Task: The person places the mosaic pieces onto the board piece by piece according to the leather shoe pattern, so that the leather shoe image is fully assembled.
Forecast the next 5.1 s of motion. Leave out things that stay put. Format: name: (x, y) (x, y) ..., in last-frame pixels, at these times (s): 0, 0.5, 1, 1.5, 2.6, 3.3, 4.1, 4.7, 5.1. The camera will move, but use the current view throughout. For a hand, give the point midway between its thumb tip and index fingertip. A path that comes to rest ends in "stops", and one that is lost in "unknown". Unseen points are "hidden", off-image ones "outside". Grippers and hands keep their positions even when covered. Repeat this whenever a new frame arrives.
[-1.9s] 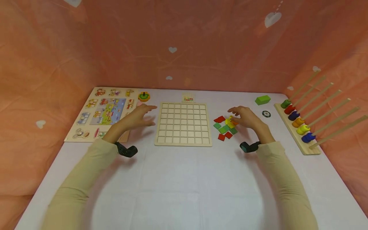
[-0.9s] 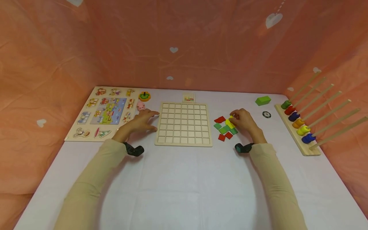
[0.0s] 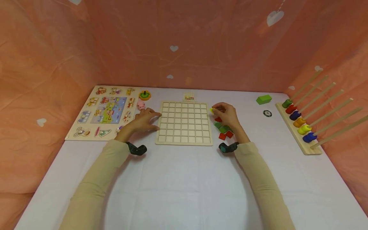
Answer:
yellow trapezoid mosaic tile: (213, 111) (186, 114) (172, 119) stops
yellow trapezoid mosaic tile: (228, 121) (228, 121) (228, 121) (228, 121) (228, 121) (227, 121) (226, 120) (223, 115) (207, 114)
right hand: (210, 109) (185, 112) (171, 117) (169, 118) (168, 121) (211, 116) (224, 120) (218, 115) (203, 112)

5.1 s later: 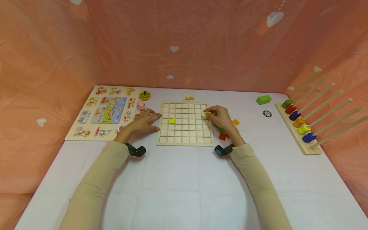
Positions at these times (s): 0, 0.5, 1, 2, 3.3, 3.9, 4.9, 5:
yellow trapezoid mosaic tile: (208, 114) (189, 118) (185, 120) stops
orange square mosaic tile: (235, 122) (235, 122) (235, 122) (235, 122) (235, 122) (225, 117) (174, 124) (173, 125)
right hand: (203, 112) (187, 116) (182, 118) (197, 115) (233, 123) (222, 117) (173, 127) (171, 128)

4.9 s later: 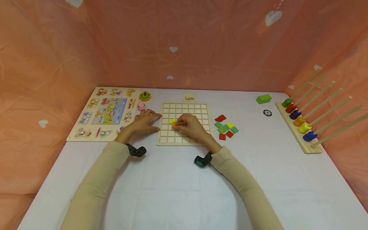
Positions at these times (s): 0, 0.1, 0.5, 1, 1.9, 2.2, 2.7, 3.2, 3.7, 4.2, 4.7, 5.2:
yellow square mosaic tile: (230, 125) (230, 125) (230, 125) (230, 125) (230, 125) (230, 125) (230, 125) (230, 125) (230, 124) (232, 123) (218, 119) (192, 119)
right hand: (173, 127) (171, 128) (170, 129) (169, 129) (169, 126) (177, 120) (205, 118) (226, 120) (227, 123) (230, 122) (216, 121) (190, 121)

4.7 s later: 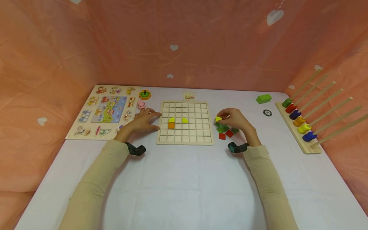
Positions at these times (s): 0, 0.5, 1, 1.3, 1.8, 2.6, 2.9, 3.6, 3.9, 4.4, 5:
yellow square mosaic tile: (218, 119) (192, 119) (179, 126) stops
green square mosaic tile: (218, 125) (218, 125) (218, 125) (218, 125) (218, 125) (218, 124) (218, 124) (207, 120) (194, 118) (175, 127) (170, 131)
right hand: (216, 120) (190, 120) (176, 127) (176, 127) (176, 127) (211, 120) (215, 124) (204, 120) (191, 119) (172, 128) (169, 134)

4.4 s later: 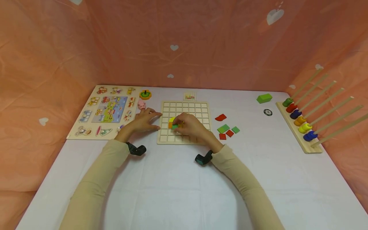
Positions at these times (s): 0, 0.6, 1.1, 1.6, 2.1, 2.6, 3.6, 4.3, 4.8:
red square mosaic tile: (223, 117) (223, 117) (223, 117) (223, 117) (222, 117) (222, 118) (194, 118) (179, 132) (178, 132)
right hand: (172, 127) (169, 134) (169, 133) (191, 122) (214, 117) (221, 117) (191, 119) (176, 133) (176, 133)

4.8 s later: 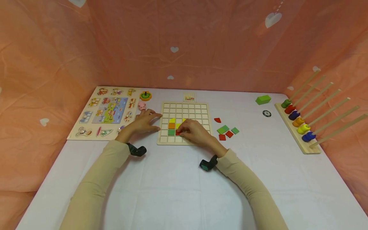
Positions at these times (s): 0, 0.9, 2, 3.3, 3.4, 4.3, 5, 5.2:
red square mosaic tile: (229, 134) hidden (230, 134) (188, 130) (187, 131) stops
right hand: (176, 134) (209, 123) (228, 135) (187, 132) (186, 132) (195, 130) (222, 127) (222, 129)

